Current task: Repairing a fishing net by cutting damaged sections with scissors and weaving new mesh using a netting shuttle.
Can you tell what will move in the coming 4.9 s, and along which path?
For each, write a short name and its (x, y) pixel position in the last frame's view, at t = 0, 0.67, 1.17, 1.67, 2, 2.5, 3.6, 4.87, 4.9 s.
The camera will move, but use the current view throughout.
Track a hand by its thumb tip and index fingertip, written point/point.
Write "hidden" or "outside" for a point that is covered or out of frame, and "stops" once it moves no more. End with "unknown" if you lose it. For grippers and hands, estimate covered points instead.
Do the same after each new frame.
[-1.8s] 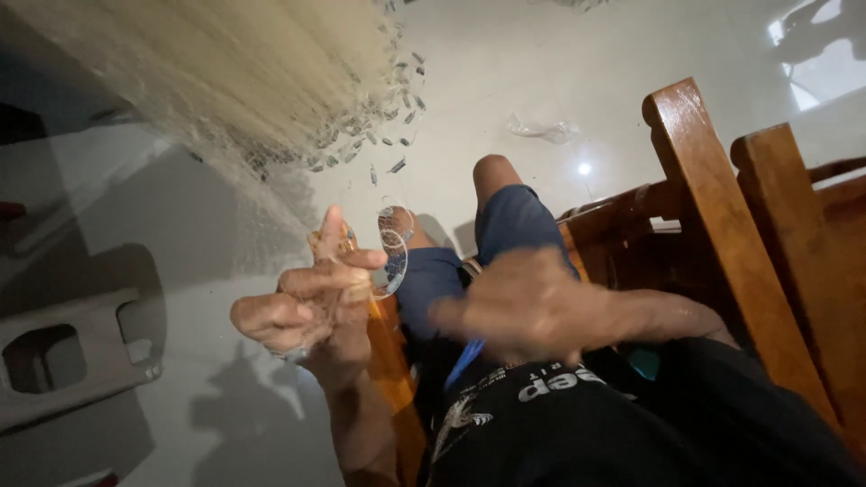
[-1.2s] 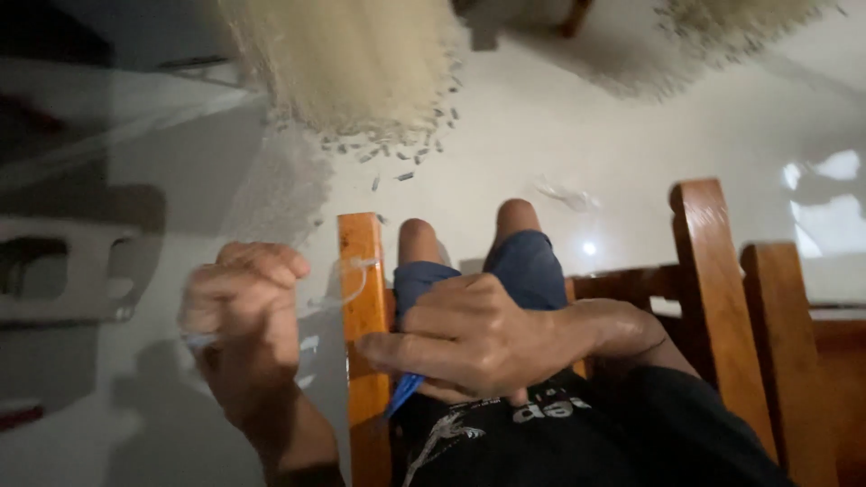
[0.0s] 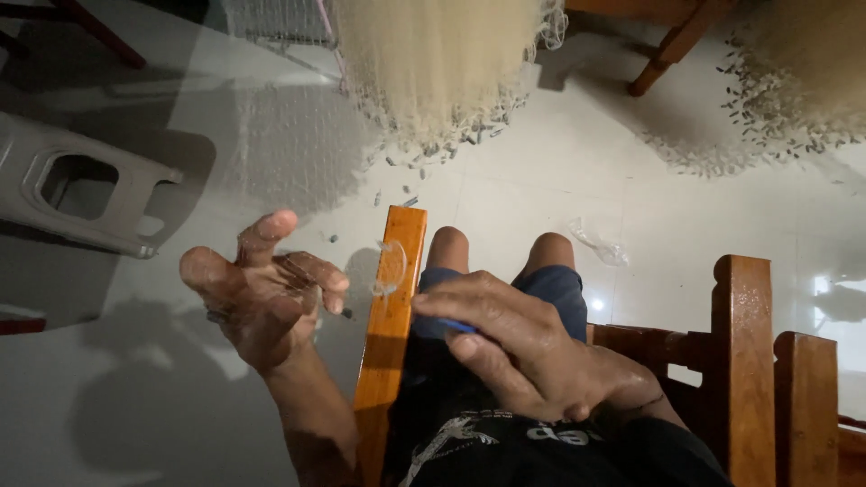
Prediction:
blue netting shuttle: (457, 326) (318, 476) (396, 315) (457, 276) hidden hidden hidden hidden hidden
black-handled scissors: hidden hidden hidden hidden hidden hidden (562, 352) (468, 313) (468, 314)
pale fishing net with sinkers: (399, 88) (394, 109) (379, 121) (380, 114) (384, 105) (393, 106) (418, 110) (436, 103) (436, 103)
left hand: (298, 298)/(243, 286) (312, 303)/(224, 273) (260, 298)/(224, 298) (321, 298)/(268, 290) (322, 303)/(263, 292) (328, 275)/(272, 279) (355, 251)/(287, 276) (383, 249)/(327, 272) (382, 249)/(325, 272)
right hand: (459, 347)/(418, 306) (353, 476)/(295, 433) (400, 297)/(364, 272) (460, 289)/(434, 260) (674, 483)/outside (570, 316)/(571, 307) (543, 394)/(531, 379) (500, 385)/(439, 337) (500, 386)/(439, 337)

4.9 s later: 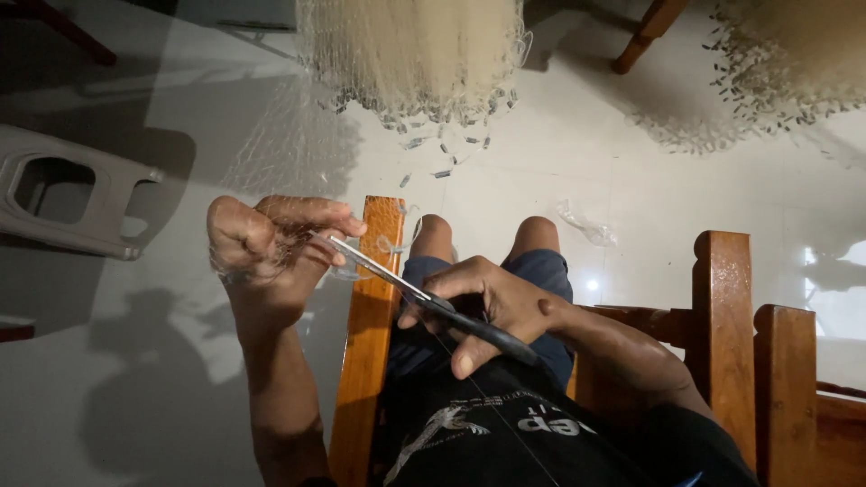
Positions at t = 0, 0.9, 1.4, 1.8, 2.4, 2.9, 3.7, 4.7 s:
black-handled scissors: (430, 300) (417, 298) (409, 301) (402, 322) (400, 311) (399, 310) (390, 312) (397, 350)
pale fishing net with sinkers: (386, 81) (387, 81) (385, 83) (383, 78) (372, 70) stops
left hand: (339, 238)/(280, 264) (328, 241)/(255, 265) (334, 245)/(262, 280) (337, 246)/(305, 276) (326, 263)/(251, 283) (300, 261)/(240, 281) (316, 268)/(245, 275) (326, 251)/(263, 277)
right hand: (462, 373)/(402, 325) (430, 369)/(390, 318) (401, 356)/(391, 317) (408, 365)/(401, 317) (394, 357)/(401, 310) (397, 363)/(396, 320) (380, 370)/(385, 329) (412, 387)/(405, 343)

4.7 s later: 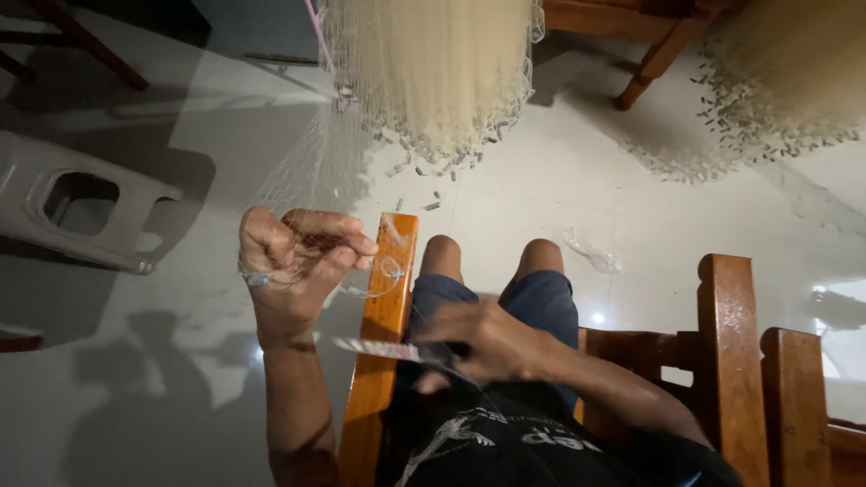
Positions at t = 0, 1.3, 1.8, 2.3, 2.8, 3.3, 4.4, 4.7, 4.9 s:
blue netting shuttle: hidden hidden (592, 393) (467, 222) (454, 225) (436, 251) (409, 325) (415, 326) (427, 302)
black-handled scissors: (413, 353) hidden hidden (596, 383) stops
pale fishing net with sinkers: (403, 92) (421, 72) (424, 94) (435, 93) (447, 90) (437, 76) (451, 82) stops
left hand: (357, 249)/(300, 271) (316, 246)/(325, 257) (362, 250)/(331, 248) (374, 259)/(334, 282) (393, 265)/(356, 265) (376, 274)/(349, 281) (418, 281)/(380, 278) (430, 278)/(384, 288) (439, 293)/(395, 280)
right hand: (425, 391)/(419, 348) (683, 418)/(647, 418) (566, 368)/(575, 363) (497, 202)/(481, 205) (463, 199)/(450, 210) (458, 244)/(441, 229) (416, 300)/(400, 294) (401, 414)/(374, 403) (360, 436)/(319, 413)

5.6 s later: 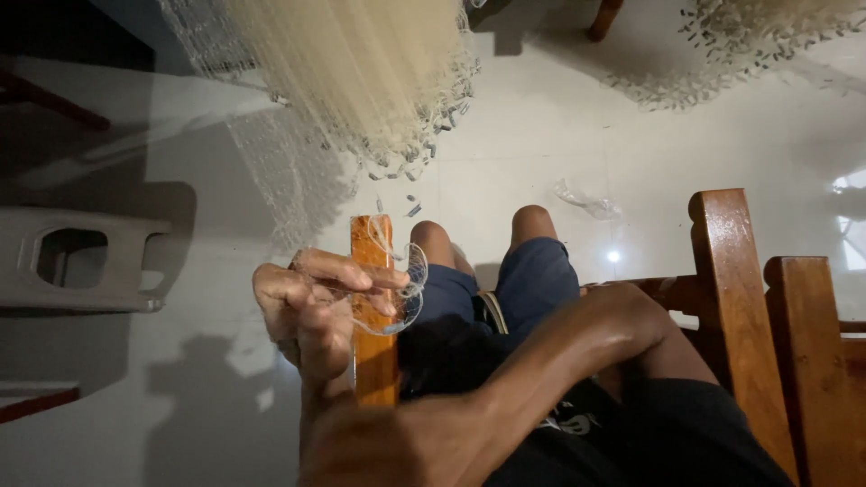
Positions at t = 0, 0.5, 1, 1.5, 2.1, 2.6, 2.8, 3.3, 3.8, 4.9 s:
blue netting shuttle: (389, 238) (408, 154) (398, 154) (392, 279) (539, 284) (431, 306) (414, 335) (399, 353) (406, 372) (449, 371)
pale fishing net with sinkers: (338, 92) (333, 81) (338, 83) (358, 78) (367, 70) (369, 72) (362, 66) (347, 64) (341, 68) (394, 71)
left hand: (320, 299)/(311, 311) (334, 296)/(322, 304) (340, 297)/(316, 309) (353, 276)/(334, 288) (320, 246)/(306, 254) (325, 258)/(332, 248) (303, 271)/(299, 266) (300, 279)/(307, 272) (299, 273)/(301, 270) (422, 263)/(387, 232)
right hand: outside/(310, 484) (389, 191)/(381, 202) (378, 201)/(371, 199) (409, 325)/(374, 313) (507, 287)/(498, 272) (413, 308)/(393, 302) (404, 325)/(375, 324) (386, 335)/(359, 320) (380, 354)/(359, 341) (415, 349)/(399, 333)

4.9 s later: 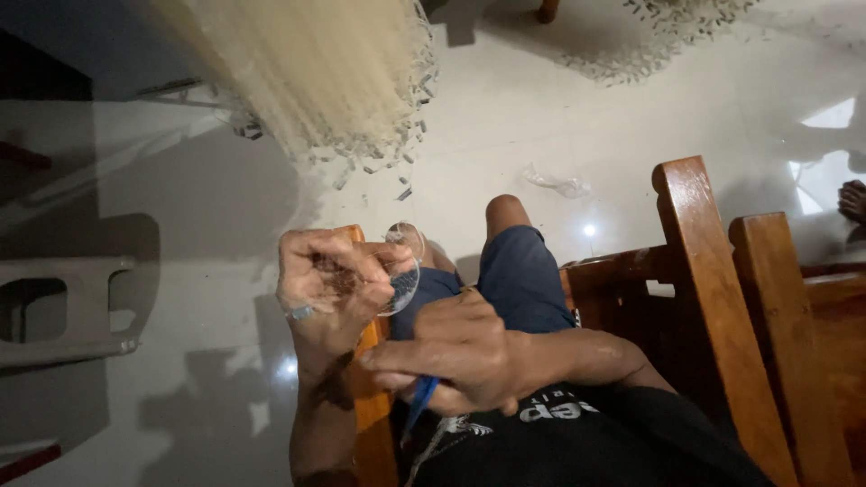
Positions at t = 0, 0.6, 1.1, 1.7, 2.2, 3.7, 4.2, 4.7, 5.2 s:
blue netting shuttle: (424, 391) (363, 386) (371, 411) (348, 404) (380, 355) hidden (373, 254) (363, 258) (365, 266)
pale fishing net with sinkers: (325, 88) (314, 93) (276, 112) (273, 103) (276, 85) (291, 75) (279, 81) stops
left hand: (385, 282)/(343, 255) (372, 273)/(352, 269) (315, 323)/(303, 311) (353, 325)/(327, 309) (311, 292)/(315, 293) (320, 282)/(321, 304) (307, 296)/(305, 293) (307, 285)/(316, 281) (301, 287)/(313, 290)
right hand: (386, 374)/(369, 358) (380, 380)/(325, 351) (397, 409)/(361, 380) (355, 396)/(333, 363) (404, 335)/(366, 304) (370, 485)/(337, 464) (407, 254)/(383, 220) (411, 245)/(372, 227) (392, 236)/(364, 237)

